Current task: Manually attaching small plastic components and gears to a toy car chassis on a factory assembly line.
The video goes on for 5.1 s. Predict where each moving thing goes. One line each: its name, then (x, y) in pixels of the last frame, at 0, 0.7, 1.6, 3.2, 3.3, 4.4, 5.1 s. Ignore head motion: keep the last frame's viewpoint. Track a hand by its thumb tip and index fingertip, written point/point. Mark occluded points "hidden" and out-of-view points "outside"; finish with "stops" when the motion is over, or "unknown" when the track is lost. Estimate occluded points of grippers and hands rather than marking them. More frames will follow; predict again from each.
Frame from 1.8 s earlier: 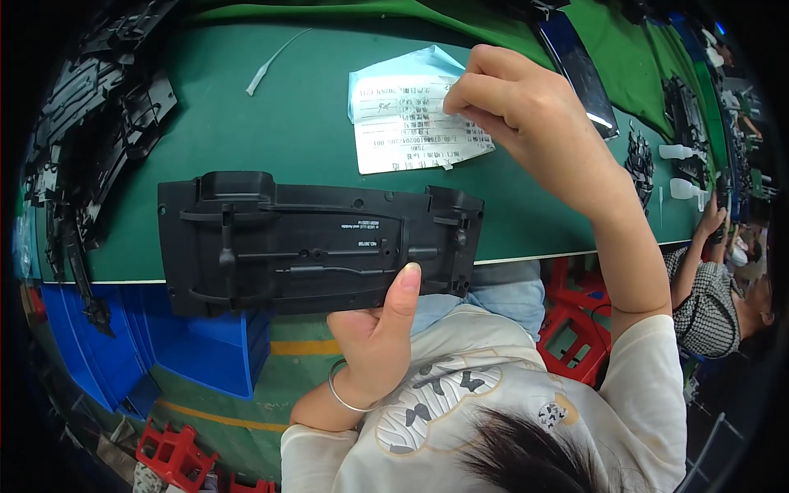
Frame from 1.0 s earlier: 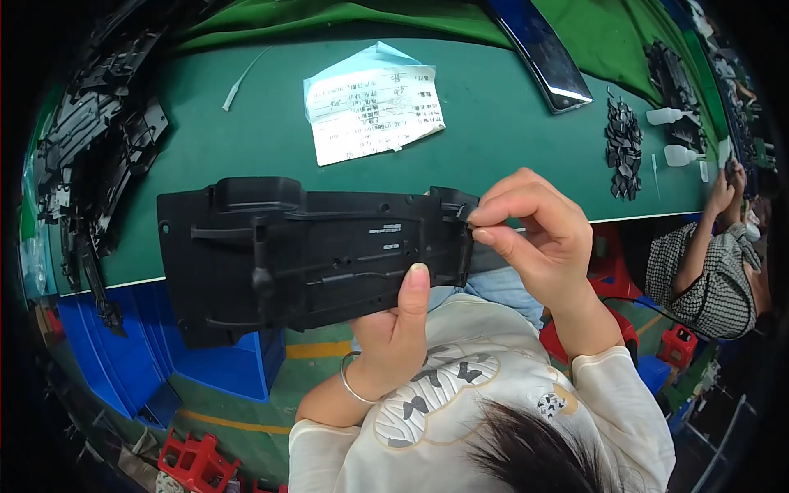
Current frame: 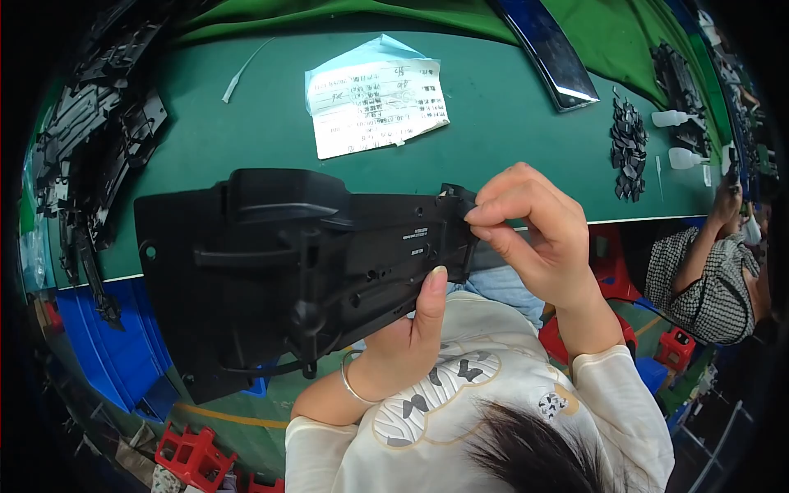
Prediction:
black toy car chassis: (318, 271) (327, 292) (324, 312) (343, 207) (343, 207) (338, 224) (325, 257)
small black plastic mud flap: (470, 216) (482, 218) hidden (469, 203) (469, 204) (449, 181) (455, 169)
small black plastic mud flap: hidden hidden hidden (411, 97) (410, 96) (490, 240) (454, 261)
left hand: (443, 272)/(441, 254) (449, 274)/(450, 243) (453, 281)/(444, 252) (417, 253)/(420, 235) (417, 253)/(420, 235) (393, 256)/(394, 217) (420, 265)/(427, 234)
right hand: (481, 228)/(482, 216) (495, 224)/(496, 210) (477, 218)/(491, 227) (426, 95)/(427, 84) (426, 94)/(426, 83) (491, 253)/(496, 229) (466, 276)/(471, 259)

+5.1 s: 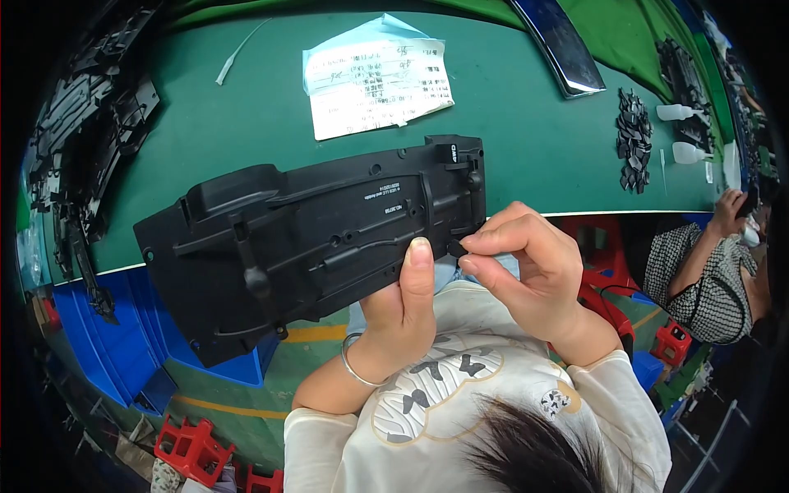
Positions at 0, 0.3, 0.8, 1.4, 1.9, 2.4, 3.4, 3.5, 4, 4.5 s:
black toy car chassis: (320, 244) (320, 245) (319, 259) (319, 263) (354, 209) outside outside stops
small black plastic mud flap: (459, 153) (463, 153) (474, 158) (475, 164) (504, 165) hidden hidden hidden hidden hidden
left hand: (421, 253)/(428, 221) (423, 252)/(429, 223) (430, 263)/(439, 226) (433, 266)/(444, 227) (434, 257)/(444, 212) (498, 79)/(453, 9) (485, 230)/(500, 207) (483, 232)/(498, 209) (482, 225)/(493, 207) (489, 280)/(509, 216)
right hand: (467, 265)/(474, 247) (468, 264)/(474, 247) (471, 267)/(476, 251) (469, 263)/(486, 259) (549, 169)/(528, 153) outside outside outside unknown

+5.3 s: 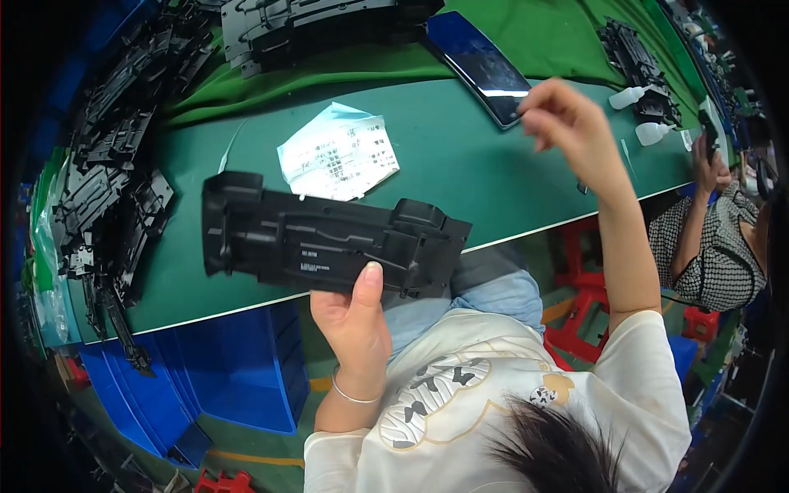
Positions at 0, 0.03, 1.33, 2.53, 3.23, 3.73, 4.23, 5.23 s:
black toy car chassis: (333, 240) (327, 246) (343, 293) (346, 292) (343, 291) (339, 297) (336, 318) (337, 328)
small black plastic mud flap: hidden hidden (399, 165) (366, 154) (388, 136) (432, 195) (427, 221) (430, 222)
left hand: (379, 269)/(345, 230) (380, 270)/(345, 230) (427, 291)/(420, 274) (433, 287)/(428, 293) (426, 291)/(420, 283) (427, 281)/(418, 268) (432, 289)/(424, 268) (436, 284)/(432, 285)
right hand: (544, 103)/(542, 100) (522, 122)/(517, 117) (415, 161)/(408, 145) (383, 149)/(379, 142) (404, 137)/(394, 130) (438, 197)/(439, 178) (443, 236)/(439, 216) (442, 233)/(437, 215)

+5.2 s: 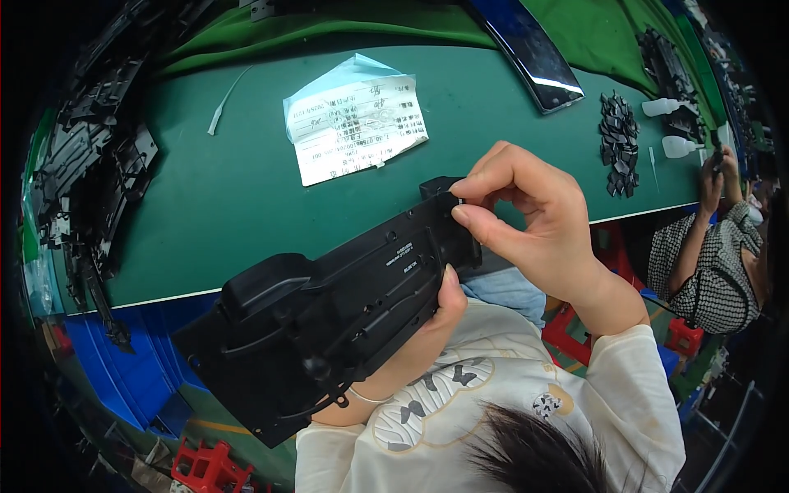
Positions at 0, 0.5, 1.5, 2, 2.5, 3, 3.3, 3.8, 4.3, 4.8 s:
black toy car chassis: (335, 314) (339, 319) (339, 317) (321, 266) (341, 272) (351, 268) (354, 268) (351, 268) (350, 267) (339, 271)
small black plastic mud flap: (454, 203) (455, 207) (436, 206) (430, 206) (446, 200) (458, 194) (462, 194) (460, 193) (458, 194) (444, 185)
small black plastic mud flap: hidden hidden hidden (605, 121) (492, 123) (382, 115) (384, 115) (382, 113) (393, 111) (466, 269)
left hand: (451, 273)/(446, 273) (459, 274)/(449, 275) (453, 275)/(446, 266) (397, 269)/(374, 237) (435, 266)/(428, 251) (443, 266)/(439, 265) (443, 268)/(438, 262) (442, 260)/(436, 262) (445, 263)/(437, 261) (417, 278)/(392, 192)
right hand: (466, 216)/(464, 197) (472, 213)/(472, 198) (459, 216)/(482, 215) (611, 130)/(614, 119) (507, 127)/(498, 112) (401, 111)/(394, 98) (401, 109)/(394, 99) (398, 107)/(388, 95) (414, 109)/(408, 95) (475, 277)/(478, 259)

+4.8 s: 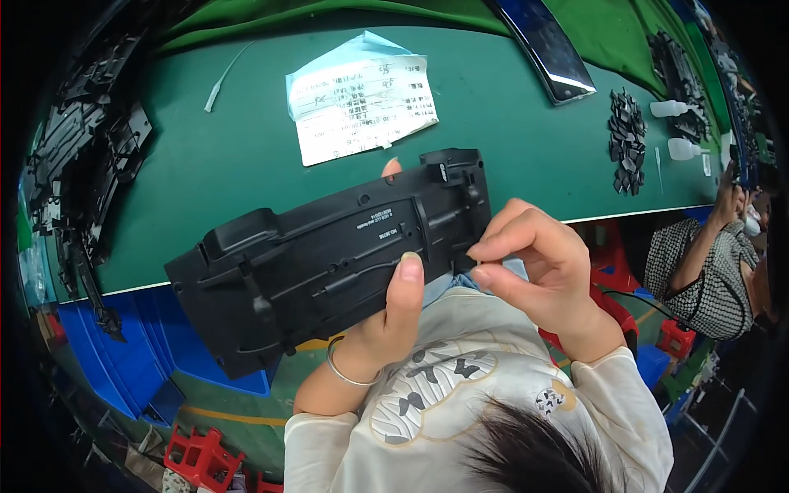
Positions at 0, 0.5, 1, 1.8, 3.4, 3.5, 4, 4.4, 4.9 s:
black toy car chassis: (335, 259) (326, 279) (332, 294) (330, 297) outside outside hidden hidden hidden
black toy car chassis: hidden hidden hidden hidden outside outside (428, 141) (395, 217) (357, 217)
small black plastic mud flap: (450, 173) (456, 171) (474, 175) (472, 172) hidden hidden hidden hidden hidden
left hand: (419, 268)/(395, 178) (431, 264)/(432, 197) (449, 268)/(452, 203) (445, 266)/(424, 181) (405, 203)/(397, 176) (397, 206)/(392, 181) (501, 277)/(429, 107) (442, 232)/(408, 150) (398, 226)/(363, 163)
right hand: (479, 269)/(483, 250) (476, 278)/(483, 262) (487, 277)/(495, 271) (476, 269)/(500, 262) outside outside (555, 159)/(552, 139) (611, 86)/(619, 82) (605, 92)/(615, 90)

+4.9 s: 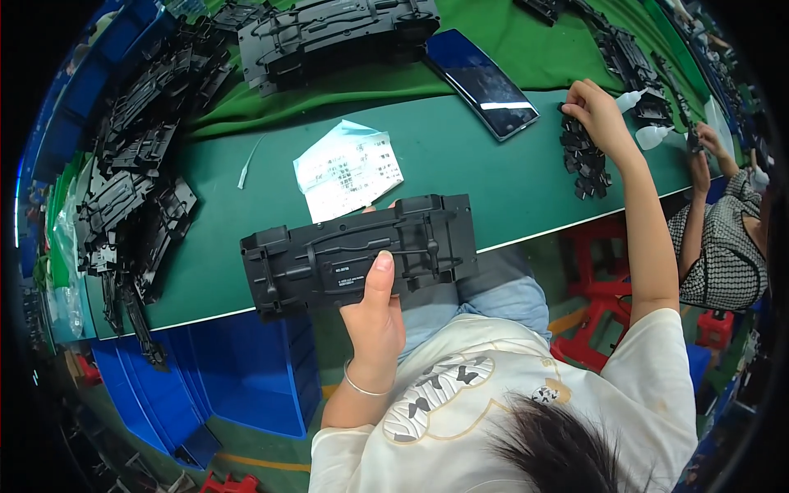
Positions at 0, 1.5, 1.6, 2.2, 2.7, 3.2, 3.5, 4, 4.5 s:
black toy car chassis: (357, 255) (349, 276) (351, 279) (356, 280) (356, 279) (355, 279) stops
small black plastic mud flap: hidden (466, 178) (458, 173) (423, 151) (380, 154) (377, 160) (375, 160) (376, 158) (435, 216)
left hand: (386, 258)/(359, 216) (403, 288)/(369, 229) (407, 291)/(377, 233) (417, 287)/(408, 237) (426, 286)/(416, 240) unknown
right hand: (567, 110)/(576, 104) (467, 165)/(464, 157) (457, 162)/(457, 158) (428, 152)/(422, 152) (394, 152)/(388, 144) (390, 152)/(378, 148) (387, 154)/(377, 150) (388, 149)/(380, 145) (444, 221)/(439, 204)

